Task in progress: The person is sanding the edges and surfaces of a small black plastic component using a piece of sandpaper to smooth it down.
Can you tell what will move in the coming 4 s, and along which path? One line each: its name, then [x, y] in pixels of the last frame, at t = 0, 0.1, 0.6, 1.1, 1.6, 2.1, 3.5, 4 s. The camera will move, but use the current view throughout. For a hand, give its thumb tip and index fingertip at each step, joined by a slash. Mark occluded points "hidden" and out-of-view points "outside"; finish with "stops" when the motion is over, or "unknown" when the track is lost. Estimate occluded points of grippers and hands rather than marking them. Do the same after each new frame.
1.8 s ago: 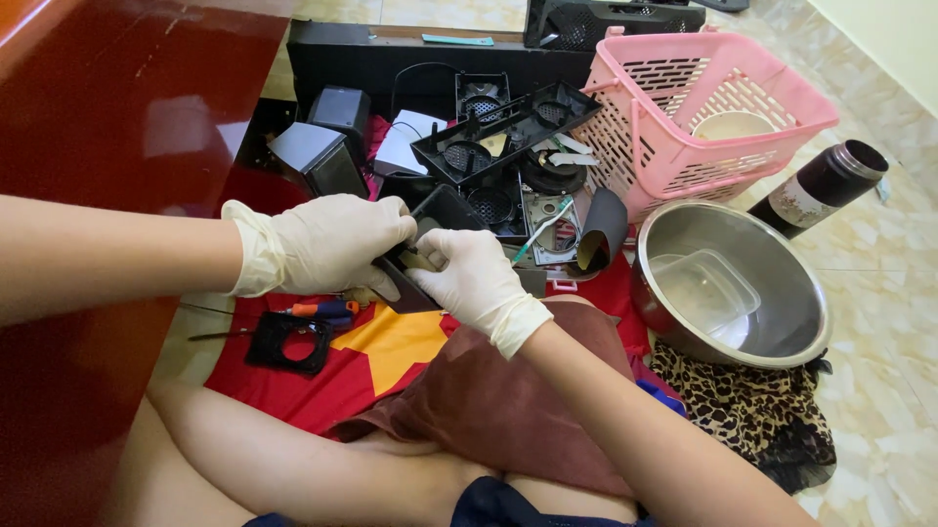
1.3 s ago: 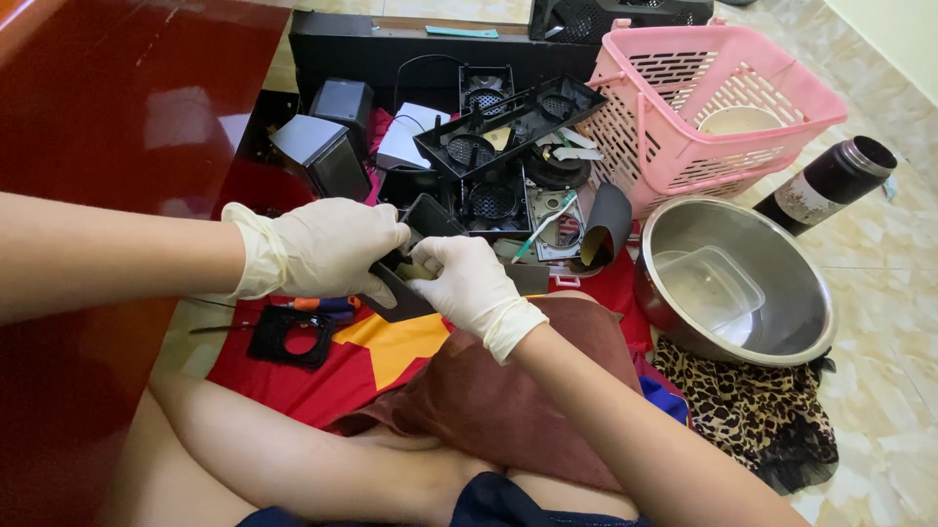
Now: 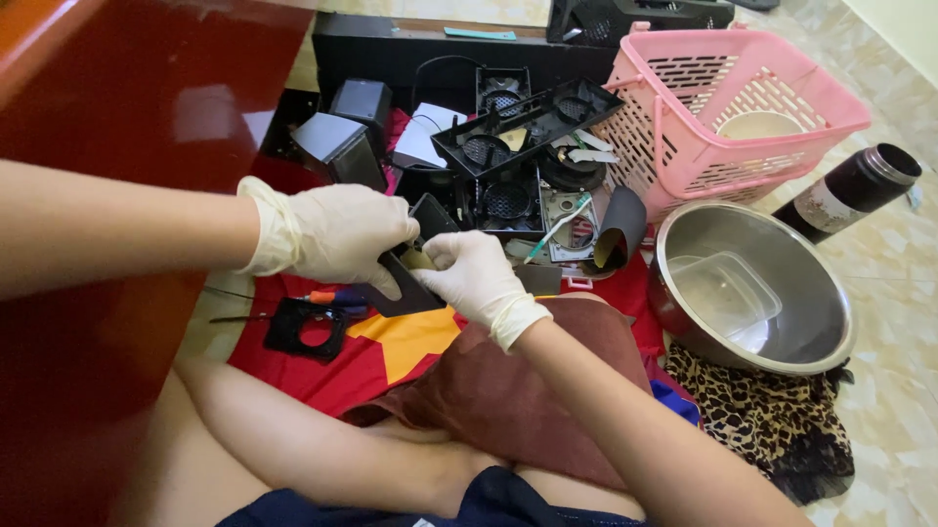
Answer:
small black plastic speaker housing: [406, 261] [396, 258] [368, 250] [386, 256] [400, 259] [397, 268] [387, 290] [381, 290]
small folded piece of sandpaper: [416, 259] [411, 252] [389, 245] [403, 245] [415, 255] [411, 260] [400, 284] [393, 296]
left hand: [391, 302]/[392, 242] [392, 289]/[387, 232] [357, 280]/[373, 212] [373, 286]/[389, 219] [399, 292]/[399, 234] [389, 296]/[389, 245] [376, 321]/[364, 269] [367, 324]/[367, 272]
right hand: [418, 281]/[422, 259] [416, 274]/[415, 252] [394, 266]/[393, 244] [407, 269]/[407, 247] [417, 278]/[416, 255] [417, 287]/[412, 270] [400, 303]/[396, 284] [395, 312]/[389, 286]

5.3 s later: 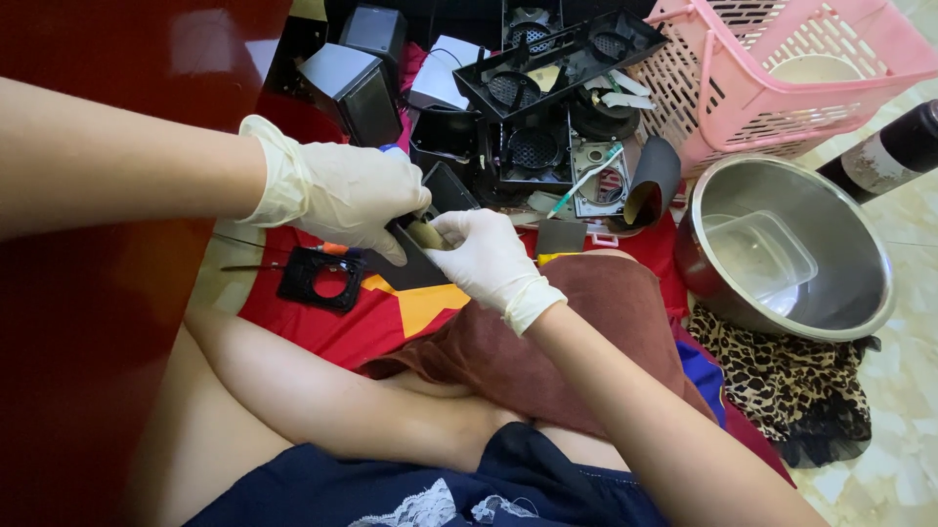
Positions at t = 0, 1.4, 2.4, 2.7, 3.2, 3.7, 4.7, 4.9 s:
small black plastic speaker housing: [419, 228] [418, 229] [416, 223] [421, 211] [428, 195] [436, 202] stops
small folded piece of sandpaper: [425, 234] [424, 233] [424, 224] [427, 214] [493, 190] [492, 199] [484, 205] [491, 196]
left hand: [402, 266]/[397, 215] [398, 270]/[404, 214] [400, 257]/[401, 215] [407, 248]/[402, 195] [415, 233]/[398, 182] [428, 241]/[414, 186] [419, 235]/[411, 171] [424, 238]/[416, 179]
right hand: [431, 257]/[421, 235] [431, 253]/[424, 231] [427, 244]/[421, 219] [427, 231]/[427, 200] [474, 198]/[489, 198] [480, 202]/[499, 208] [471, 208]/[488, 217] [483, 194]/[500, 205]

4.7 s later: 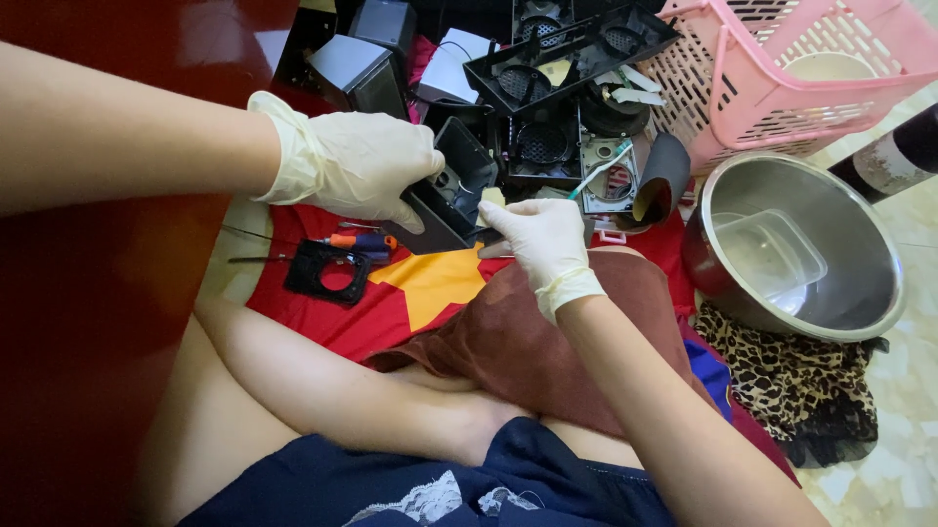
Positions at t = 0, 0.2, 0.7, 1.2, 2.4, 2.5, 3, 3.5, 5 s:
left hand: [426, 231]/[418, 167] [431, 234]/[424, 175] [423, 236]/[422, 180] [420, 235]/[418, 183] [419, 229]/[413, 173] [420, 234]/[418, 183] [416, 239]/[423, 186] [421, 245]/[419, 191] [423, 227]/[421, 176]
right hand: [479, 205]/[495, 214] [491, 191]/[508, 202] [484, 202]/[502, 211] [492, 197]/[508, 211] [479, 207]/[494, 217] [488, 200]/[501, 211] [497, 193]/[512, 205] [497, 194]/[510, 207] [488, 196]/[501, 213]

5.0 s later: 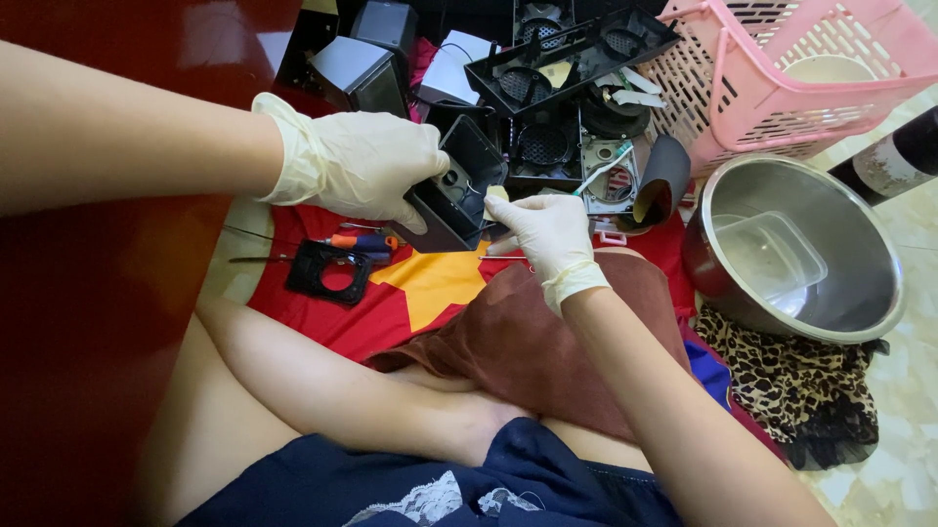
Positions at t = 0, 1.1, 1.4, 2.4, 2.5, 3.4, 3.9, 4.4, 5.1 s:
small folded piece of sandpaper: [495, 198] [493, 204] [493, 204] [488, 209] [489, 208] [502, 204] [477, 220] [473, 216] [468, 213]
right hand: [488, 197]/[501, 214] [490, 201]/[501, 219] [485, 200]/[500, 219] [483, 205]/[495, 227] [484, 201]/[496, 224] [496, 195]/[505, 217] [470, 214]/[482, 233] [468, 216]/[479, 231] [472, 216]/[481, 205]

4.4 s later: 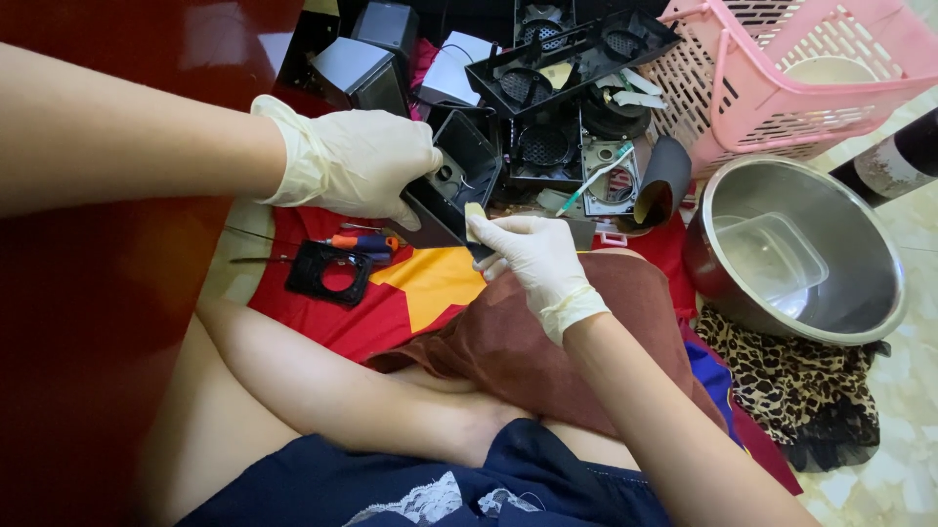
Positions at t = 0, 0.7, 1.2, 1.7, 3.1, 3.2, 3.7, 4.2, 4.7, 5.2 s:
small black plastic speaker housing: [447, 183] [446, 189] [441, 183] [442, 184] [439, 211] [436, 211] [415, 218] [416, 216] [419, 210] [420, 206]
small folded piece of sandpaper: [475, 218] [469, 215] [462, 225] [453, 219] [484, 244] [474, 247] [457, 242] [442, 240] [427, 230] [430, 236]
left hand: [422, 229]/[419, 172] [421, 235]/[421, 175] [414, 232]/[423, 172] [415, 234]/[418, 176] [387, 255]/[466, 147] [365, 275]/[473, 154] [391, 269]/[409, 178] [377, 259]/[412, 167] [402, 267]/[401, 163] [412, 260]/[403, 163]
right hand: [469, 218]/[480, 233] [473, 218]/[482, 207] [453, 240]/[473, 217] [452, 230]/[463, 220] [499, 243]/[489, 240] [491, 245]/[477, 237] [466, 241]/[458, 229] [464, 251]/[442, 235] [468, 247]/[437, 224] [451, 252]/[435, 235]

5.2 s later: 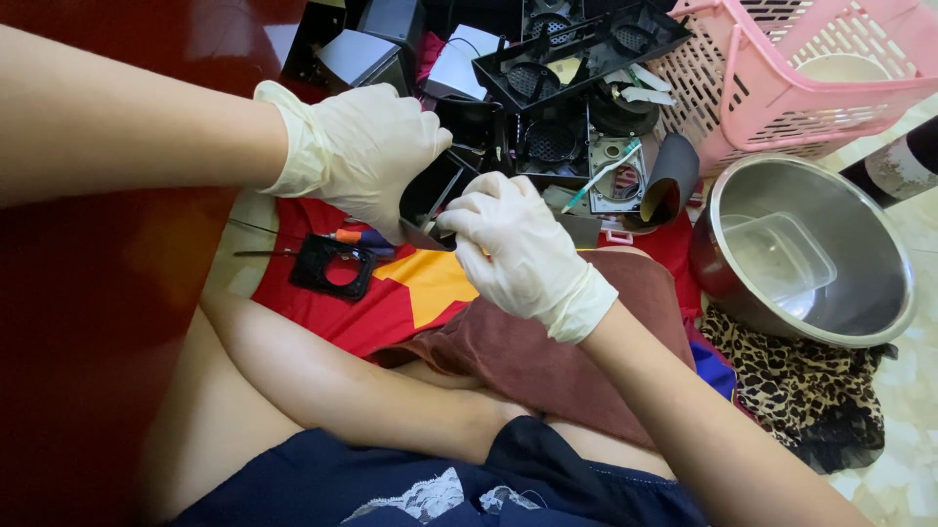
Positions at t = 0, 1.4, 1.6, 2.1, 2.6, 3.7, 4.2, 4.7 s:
small black plastic speaker housing: [428, 198] [413, 198] [400, 198] [411, 175] [433, 173] [422, 183] stops
small folded piece of sandpaper: [438, 228] [454, 222] [447, 217] [460, 198] [478, 193] [458, 191] [453, 200] [455, 205]
left hand: [419, 253]/[411, 155] [381, 271]/[391, 157] [371, 282]/[367, 153] [384, 254]/[380, 125] [405, 244]/[417, 123] [390, 255]/[405, 148] [378, 254]/[401, 140] [375, 257]/[397, 149]
right hand: [459, 244]/[443, 227] [482, 206]/[451, 221] [475, 199]/[445, 219] [479, 178]/[449, 192] [498, 175]/[465, 187] [489, 191]/[455, 179] [483, 192]/[458, 192] [482, 194]/[454, 189]

